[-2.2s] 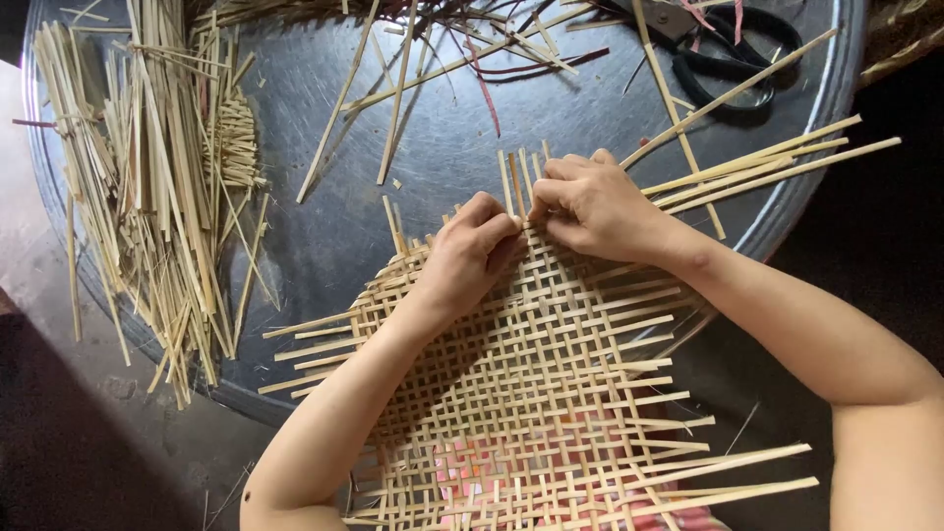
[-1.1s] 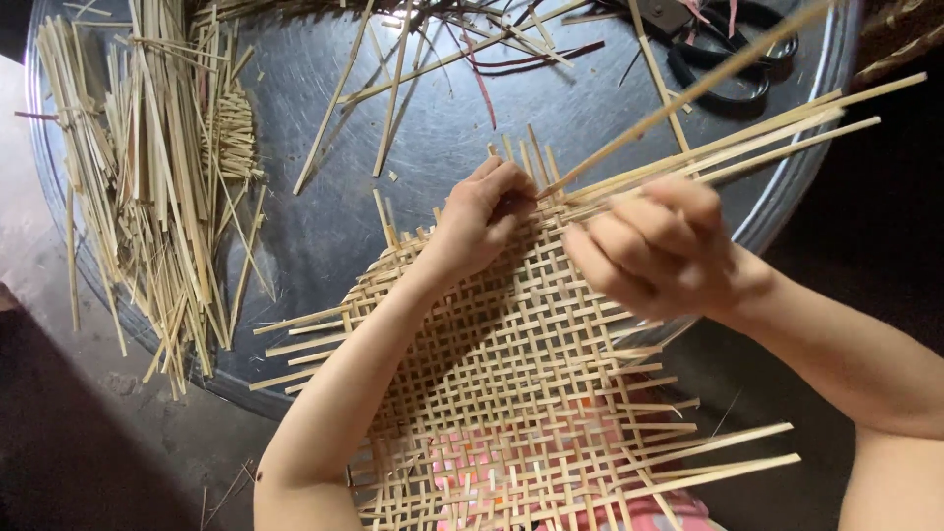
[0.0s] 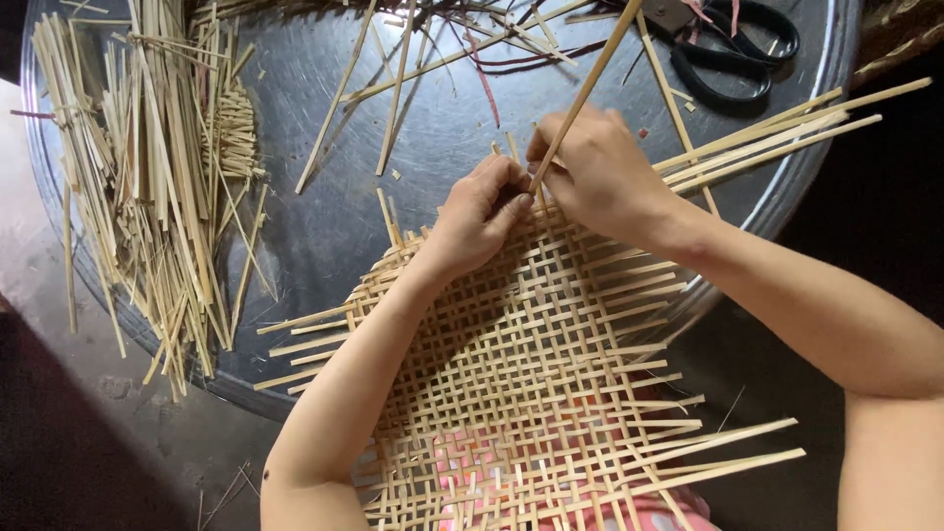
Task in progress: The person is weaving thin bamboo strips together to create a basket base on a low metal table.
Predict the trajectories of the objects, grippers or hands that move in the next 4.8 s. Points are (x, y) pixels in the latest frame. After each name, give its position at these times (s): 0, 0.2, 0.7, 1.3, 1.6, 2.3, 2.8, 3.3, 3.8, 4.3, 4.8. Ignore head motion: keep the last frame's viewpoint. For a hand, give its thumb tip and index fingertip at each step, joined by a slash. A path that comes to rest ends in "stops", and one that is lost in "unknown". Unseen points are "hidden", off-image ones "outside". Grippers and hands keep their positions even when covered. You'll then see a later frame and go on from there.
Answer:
left hand: (528, 194)/(528, 191) (524, 190)/(526, 189) (537, 198)/(538, 181) (527, 187)/(535, 179) (535, 210)/(533, 183) (546, 214)/(559, 190) (558, 198)/(562, 197) (560, 192)/(563, 184) (551, 194)/(554, 189) stops
right hand: (535, 164)/(542, 163) (545, 179)/(553, 184) (524, 177)/(533, 190) (557, 195)/(566, 189) (552, 209)/(566, 196) (569, 198)/(584, 189) (588, 193)/(606, 197) (636, 171)/(631, 161) (594, 249)/(605, 249) (548, 162)/(554, 158) (563, 181)/(565, 176)

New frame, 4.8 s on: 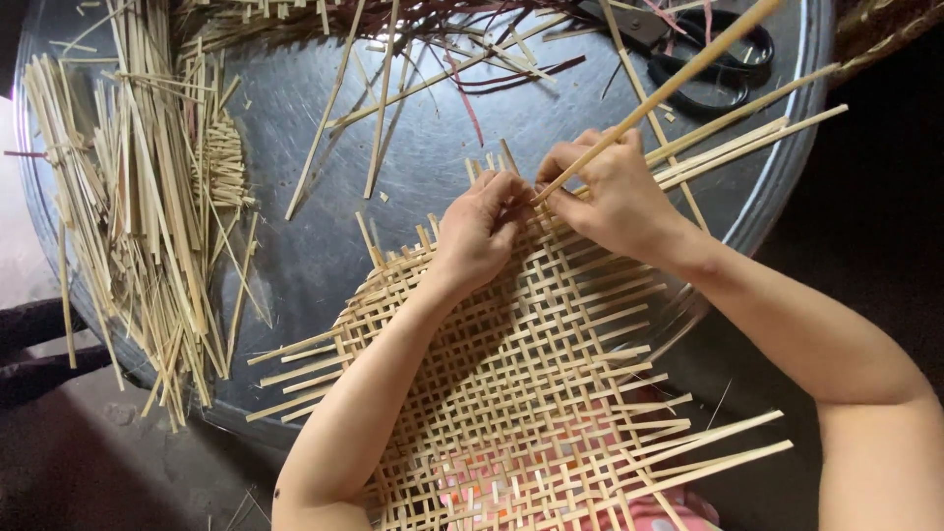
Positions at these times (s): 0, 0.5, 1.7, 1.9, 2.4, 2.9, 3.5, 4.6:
woven bamboo basket base: (493, 363) (492, 362) (496, 360) (494, 365) (488, 377) (493, 373) (471, 379) (480, 369)
left hand: (529, 208)/(530, 201) (536, 209)/(535, 197) (554, 244)/(535, 205) (556, 247)/(534, 213) (555, 244)/(524, 222) (483, 209)/(482, 180) (243, 199)/(257, 193) (368, 180)/(369, 170)
right hand: (540, 194)/(542, 190) (544, 213)/(540, 215) (556, 200)/(559, 195) (557, 204)/(563, 198) (557, 198)/(554, 193) (564, 193)/(560, 191) (451, 360)/(407, 295) (356, 299)/(359, 279)

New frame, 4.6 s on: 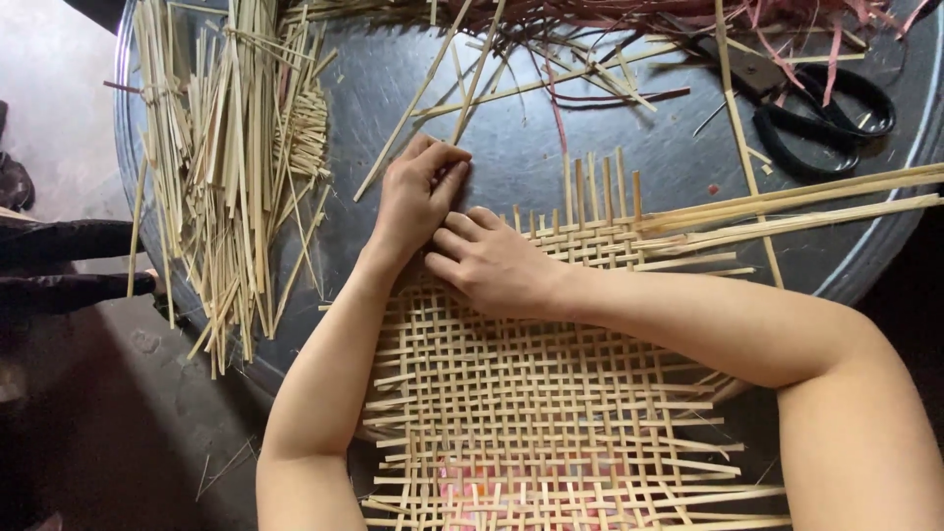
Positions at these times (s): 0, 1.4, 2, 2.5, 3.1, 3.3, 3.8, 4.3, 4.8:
woven bamboo basket base: (534, 372) (542, 383) (520, 380) (521, 384) (518, 375) (519, 375) (515, 374) stops
left hand: (464, 164)/(468, 154) (434, 137)/(441, 130) (416, 183)/(422, 187) (463, 204)/(445, 192) (460, 203)/(444, 189) (459, 204)/(446, 190) (445, 201)/(441, 178) (439, 207)/(437, 197) (442, 224)/(444, 191)
right hand: (429, 276)/(434, 257) (438, 262)/(424, 247) (470, 272)/(466, 248) (482, 264)/(473, 243) (484, 265)/(457, 244) (484, 263)/(458, 241) (491, 258)/(471, 250) (525, 229)/(507, 223) (519, 226)/(500, 219)

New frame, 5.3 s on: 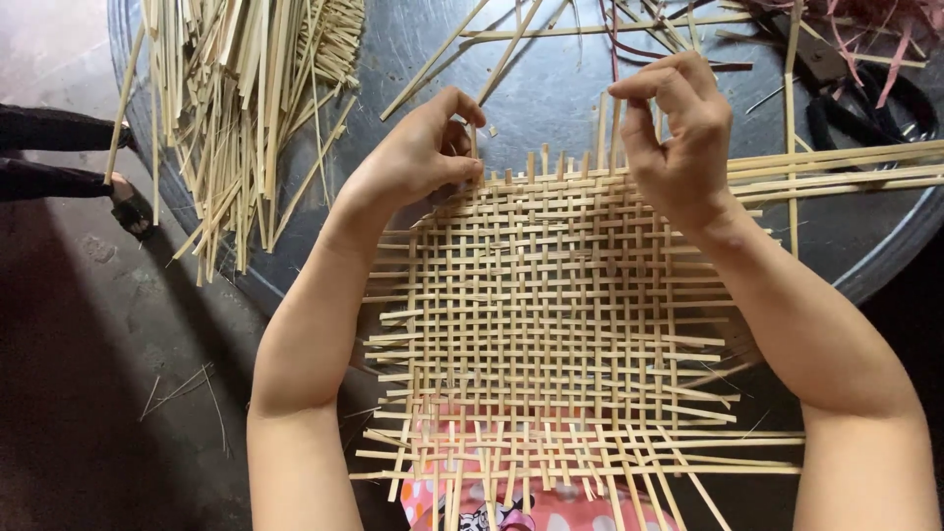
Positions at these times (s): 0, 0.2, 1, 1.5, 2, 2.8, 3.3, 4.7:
left hand: (479, 165)/(481, 130) (480, 168)/(480, 133) (478, 179)/(487, 150) (479, 179)/(487, 157) (483, 182)/(500, 166) (471, 183)/(483, 186) (481, 183)/(483, 196) (488, 167)/(493, 147)
right hand: (635, 95)/(617, 93) (583, 148)/(576, 124) (503, 206)/(495, 185) (507, 200)/(502, 184) (520, 167)/(514, 161) (529, 167)/(523, 171) (533, 167)/(524, 170) (524, 164)/(524, 156)

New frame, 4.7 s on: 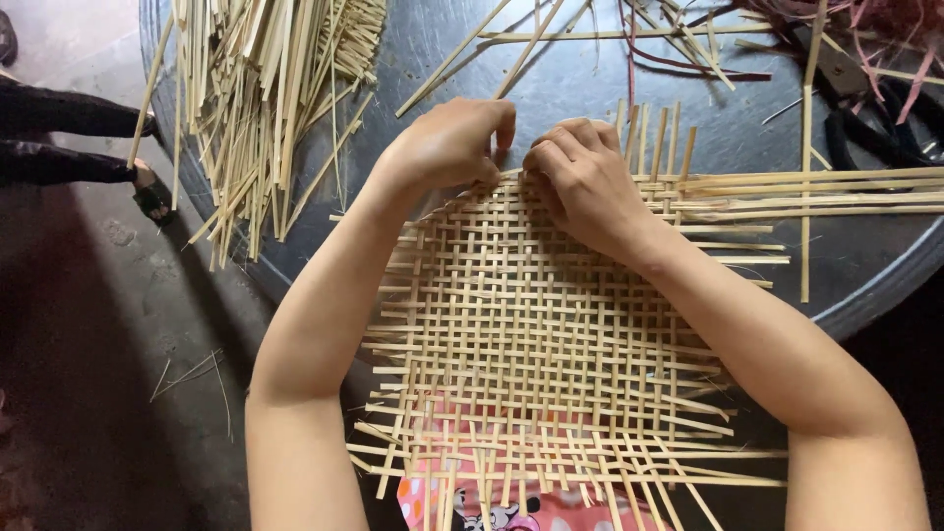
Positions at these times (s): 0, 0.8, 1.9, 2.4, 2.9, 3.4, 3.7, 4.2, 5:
left hand: (494, 174)/(500, 155) (495, 186)/(496, 176) (498, 179)/(500, 173) (497, 176)/(496, 172) (497, 173)/(497, 174) (496, 169)/(489, 176) (496, 168)/(489, 174) (499, 170)/(493, 174) (494, 172)/(497, 173)
right hand: (529, 173)/(530, 166) (524, 167)/(531, 170) (514, 182)/(520, 163) (512, 187)/(514, 174) (513, 182)/(506, 168) (508, 182)/(508, 170) (514, 184)/(512, 173) stops

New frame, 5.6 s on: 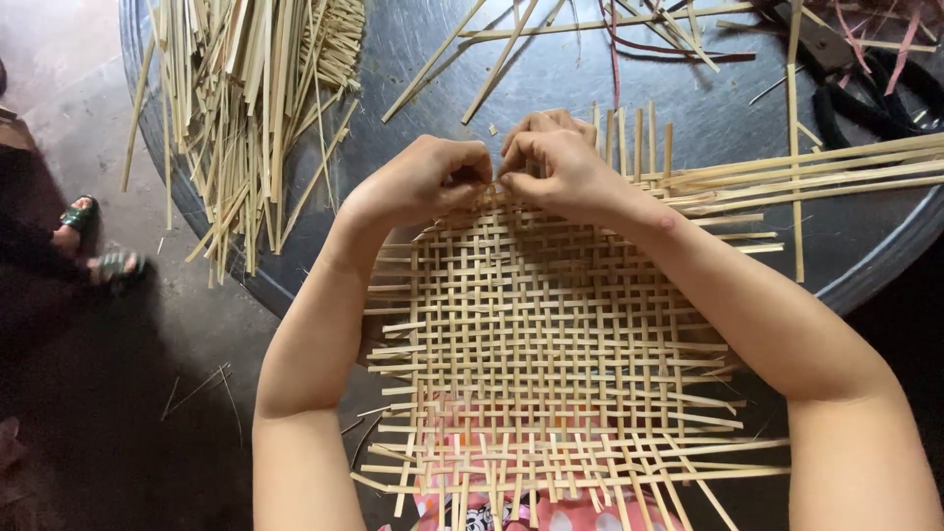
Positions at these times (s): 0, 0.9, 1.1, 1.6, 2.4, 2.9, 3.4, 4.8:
left hand: (476, 184)/(484, 187) (481, 181)/(487, 184) (481, 181)/(489, 183) (483, 182)/(487, 187) (487, 180)/(492, 179) (511, 185)/(506, 187) (517, 181)/(514, 179) (514, 176)/(508, 182)
right hand: (504, 181)/(506, 181) (511, 169)/(520, 175) (507, 165)/(519, 172) (510, 174)/(522, 184) (527, 175)/(520, 175) (530, 165)/(521, 166) (524, 174)/(537, 185) (530, 190)/(539, 183)

